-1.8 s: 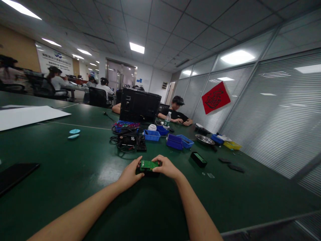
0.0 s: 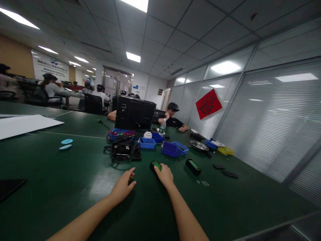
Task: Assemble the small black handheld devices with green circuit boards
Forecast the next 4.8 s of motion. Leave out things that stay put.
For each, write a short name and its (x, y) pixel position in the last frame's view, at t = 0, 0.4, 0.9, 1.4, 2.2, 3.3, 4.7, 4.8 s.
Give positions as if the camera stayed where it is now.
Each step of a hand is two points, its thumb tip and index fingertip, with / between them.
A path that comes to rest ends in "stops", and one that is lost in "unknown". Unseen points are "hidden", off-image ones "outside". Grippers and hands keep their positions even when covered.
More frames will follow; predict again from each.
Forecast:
black device casing: (155, 167) (155, 167) (155, 166) (155, 167) (155, 168) (144, 167) (127, 170) (124, 170)
left hand: (134, 182)/(135, 168) (134, 183)/(136, 170) (134, 183)/(137, 171) (134, 183)/(137, 171) (134, 184)/(137, 172) (135, 184)/(138, 173) (128, 177)/(121, 161) (125, 177)/(118, 161)
right hand: (156, 166)/(160, 165) (155, 166)/(159, 165) (155, 166)/(159, 165) (156, 167)/(159, 168) (153, 172)/(158, 166) (142, 177)/(144, 166) (154, 173)/(150, 174) (155, 172)/(151, 173)

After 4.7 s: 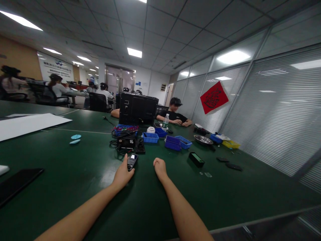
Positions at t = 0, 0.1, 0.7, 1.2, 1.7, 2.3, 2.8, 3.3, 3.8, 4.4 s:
black device casing: (132, 162) (129, 161) (93, 154) (87, 152) (85, 153) (81, 153) (80, 154) (81, 154) (84, 155) (108, 158)
left hand: (133, 168)/(126, 153) (130, 168)/(123, 153) (95, 157)/(83, 147) (91, 152)/(72, 148) (87, 154)/(73, 149) (84, 152)/(67, 151) (84, 153)/(69, 150) (83, 154)/(70, 152) (86, 156)/(78, 153) (109, 161)/(105, 155)

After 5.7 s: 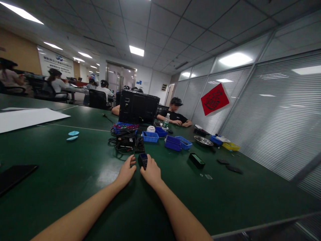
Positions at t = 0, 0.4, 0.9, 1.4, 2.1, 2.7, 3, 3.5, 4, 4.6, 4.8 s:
black device casing: (143, 161) (162, 158) (168, 157) (172, 151) (154, 158) (154, 159) (154, 161) (153, 163) (148, 164) stops
green circuit board with display: hidden hidden hidden (170, 158) (170, 158) (170, 158) (170, 158) (170, 158) (167, 157) (165, 157) (161, 158)
left hand: (134, 167)/(134, 155) (135, 164)/(132, 156) (136, 166)/(134, 157) (137, 167)/(135, 157) (137, 167)/(136, 158) (137, 167)/(137, 158) (137, 167)/(136, 158) (137, 167)/(136, 158) (149, 173)/(151, 164) (147, 170)/(149, 164) (146, 169)/(148, 164)
right hand: (143, 167)/(148, 155) (161, 162)/(167, 155) (168, 162)/(174, 158) (171, 155)/(178, 153) (160, 156)/(153, 159) (160, 157)/(152, 161) (160, 157)/(157, 162) (154, 158)/(159, 156) (165, 153)/(164, 155) (165, 159)/(170, 157) (166, 156)/(170, 157)

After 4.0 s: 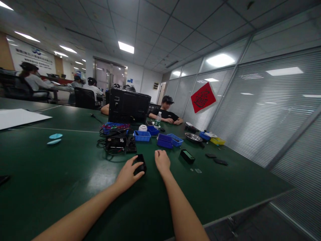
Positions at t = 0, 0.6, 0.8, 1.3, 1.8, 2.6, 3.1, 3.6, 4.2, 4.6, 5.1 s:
black device casing: (140, 164) (140, 165) (140, 164) (141, 165) (140, 166) (140, 168) (140, 170) (140, 169) (151, 157) (150, 158) (143, 159)
green circuit board with display: (159, 156) (156, 155) (153, 157) (150, 157) (147, 160) (148, 150) (140, 162) (140, 166) (151, 155) (151, 155) (139, 160)
left hand: (141, 173)/(142, 164) (139, 170)/(140, 164) (138, 170)/(140, 164) (138, 173)/(143, 169) (135, 171)/(136, 156) (135, 172)/(133, 155) (135, 172)/(133, 155) (135, 172)/(133, 155) (131, 169)/(130, 157) stops
right hand: (157, 152)/(156, 153) (156, 157)/(162, 155) (158, 154)/(162, 155) (150, 160)/(154, 156) (151, 165)/(149, 157) (152, 157)/(152, 149) (148, 168)/(145, 160) (147, 168)/(145, 161) (150, 160)/(155, 158) (153, 157)/(155, 158) (143, 166)/(148, 156)

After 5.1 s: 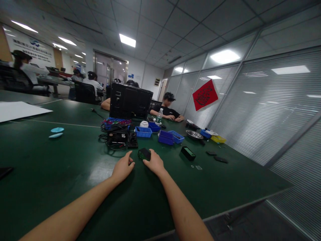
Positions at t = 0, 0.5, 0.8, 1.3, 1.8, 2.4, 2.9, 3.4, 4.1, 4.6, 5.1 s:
black device casing: (145, 155) (147, 153) (141, 155) (142, 158) (135, 158) (131, 157) (103, 155) (50, 148) (57, 148) (95, 155) (125, 156)
left hand: (133, 163)/(132, 152) (133, 163)/(132, 152) (132, 162)/(131, 151) (134, 161)/(131, 151) (136, 165)/(131, 148) (131, 163)/(124, 149) (104, 160)/(94, 147) (58, 150)/(33, 145) (61, 151)/(48, 148) (96, 158)/(91, 151) (128, 162)/(122, 151)
right hand: (144, 161)/(149, 151) (150, 158)/(151, 152) (139, 159)/(143, 155) (147, 155)/(145, 154) (141, 157)/(142, 160) (148, 155)/(148, 157) stops

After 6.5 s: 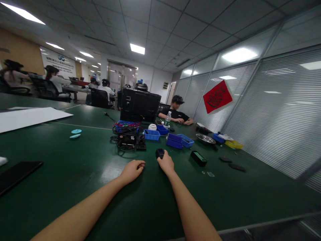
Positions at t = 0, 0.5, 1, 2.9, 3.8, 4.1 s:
black device casing: (160, 155) (166, 154) (168, 154) hidden (176, 146) (167, 148)
right hand: (160, 158)/(165, 150) (167, 158)/(172, 153) (167, 157)/(172, 154) unknown

